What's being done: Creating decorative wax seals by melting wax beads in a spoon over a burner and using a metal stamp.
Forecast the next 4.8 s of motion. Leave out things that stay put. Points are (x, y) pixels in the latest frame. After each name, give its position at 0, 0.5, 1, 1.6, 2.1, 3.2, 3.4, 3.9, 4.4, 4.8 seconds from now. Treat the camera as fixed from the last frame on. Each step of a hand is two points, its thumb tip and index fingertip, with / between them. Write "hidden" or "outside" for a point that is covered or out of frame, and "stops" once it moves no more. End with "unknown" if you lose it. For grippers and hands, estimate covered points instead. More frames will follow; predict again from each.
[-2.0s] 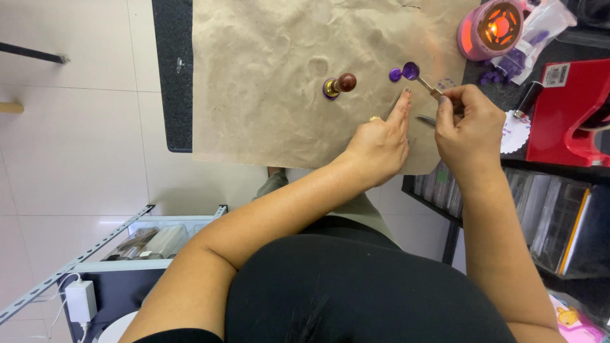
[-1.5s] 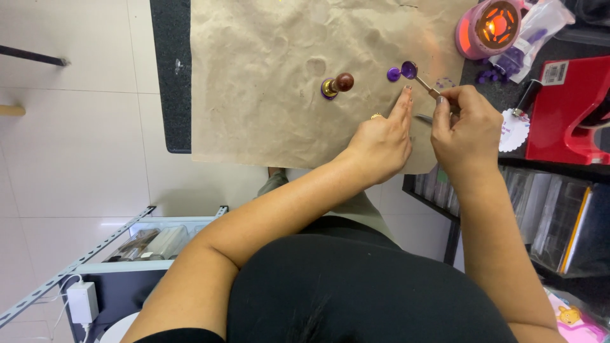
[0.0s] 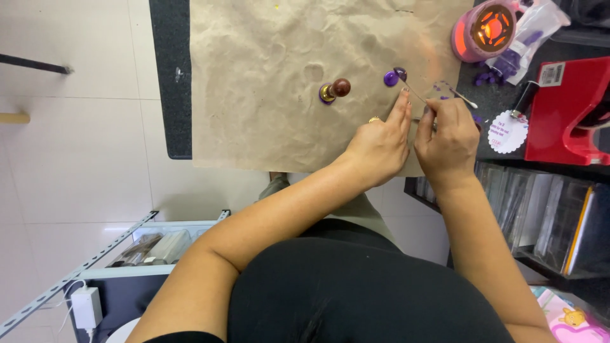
metal wax melting spoon: (415, 91) (416, 92) (416, 93) (417, 91) (417, 92) (493, 68) (484, 64) (475, 59) stops
left hand: (399, 144)/(399, 121) (402, 143)/(401, 119) (402, 143)/(401, 118) (401, 143)/(402, 116) (400, 142)/(402, 116) (395, 140)/(391, 137) (396, 142)/(390, 140) (393, 141)/(384, 143) stops
right hand: (434, 108)/(428, 105) (436, 109)/(430, 106) (435, 107)/(429, 104) (436, 108)/(430, 105) (437, 109)/(431, 106) (482, 91)/(490, 66) (471, 88)/(483, 64) (456, 81)/(468, 64) (500, 96)/(503, 87) (481, 88)/(484, 77)

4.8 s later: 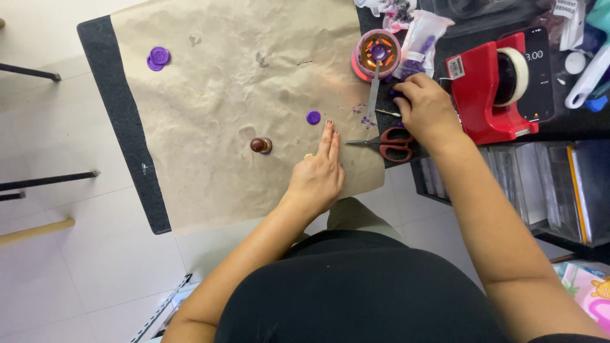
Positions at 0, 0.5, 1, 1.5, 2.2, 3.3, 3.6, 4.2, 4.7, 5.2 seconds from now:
left hand: (332, 168)/(326, 174) (330, 168)/(325, 173) (331, 166)/(327, 169) (332, 165)/(328, 168) (333, 166)/(327, 168) (274, 164)/(244, 129) (274, 157)/(249, 122) stops
right hand: (398, 98)/(396, 88) (403, 85)/(405, 80) (409, 83)/(405, 87) (409, 124)/(408, 122) (385, 57)/(378, 48) (263, 157)/(258, 134) (259, 149)/(257, 141) stops

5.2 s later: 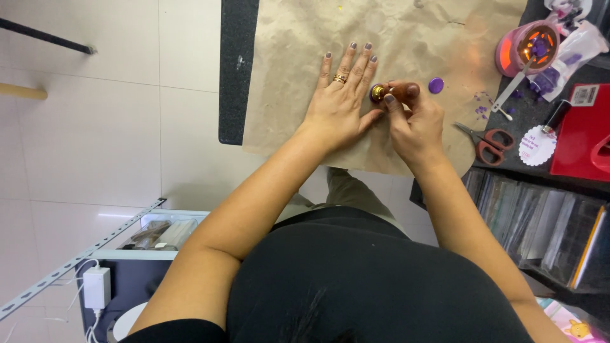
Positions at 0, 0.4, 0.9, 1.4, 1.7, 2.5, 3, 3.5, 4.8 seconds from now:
brass seal stamp with wooden handle: (394, 92) (394, 92) (387, 92) (390, 91) (390, 91) (499, 75) (463, 72) (455, 80) (454, 81)
left hand: (385, 110)/(375, 59) (383, 110)/(376, 60) (373, 98)/(375, 60) (371, 98)/(375, 59) (372, 99)/(376, 59) (381, 105)/(382, 66) (429, 140)/(440, 111) (433, 136)/(439, 109) (428, 134)/(436, 111)
right hand: (390, 96)/(390, 87) (393, 97)/(392, 88) (387, 97)/(387, 87) (389, 96)/(387, 89) (390, 96)/(388, 88) (496, 74)/(504, 70) (463, 73)/(466, 69) (454, 80)/(456, 80) (454, 81)/(454, 79)

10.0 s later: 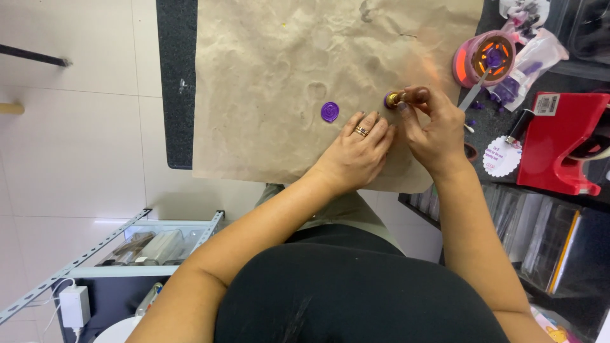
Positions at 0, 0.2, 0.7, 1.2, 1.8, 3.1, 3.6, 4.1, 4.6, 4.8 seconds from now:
red-handled scissors: (469, 152) (469, 152) (469, 152) (469, 152) (469, 152) (461, 146) (461, 117) (455, 112) stops
right hand: (401, 100)/(404, 99) (403, 99)/(405, 99) (401, 100)/(402, 100) (400, 102)/(402, 98) (474, 113)/(495, 77) (468, 156)/(469, 144) (461, 128)/(461, 127) (457, 123)/(457, 122) stops

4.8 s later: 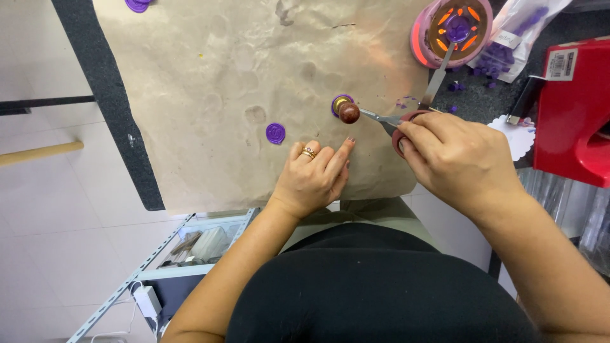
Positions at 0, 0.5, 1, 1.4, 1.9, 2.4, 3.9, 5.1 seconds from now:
red-handled scissors: (394, 125) (407, 122) (416, 154) (420, 165) (400, 149) (400, 163) (312, 180) (312, 185)
left hand: (343, 160)/(350, 141) (343, 160)/(351, 142) (343, 161)/(350, 144) (342, 163)/(350, 147) (300, 192)/(306, 188) (237, 188)/(234, 181) (260, 167)/(268, 152) (259, 165)/(271, 151)
right hand: (406, 132)/(407, 130) (424, 127)/(419, 130) (424, 162)/(426, 157) (434, 184)/(431, 164) (415, 158)/(413, 156) (340, 177)/(329, 169) (331, 184)/(324, 173) (331, 192)/(324, 179)

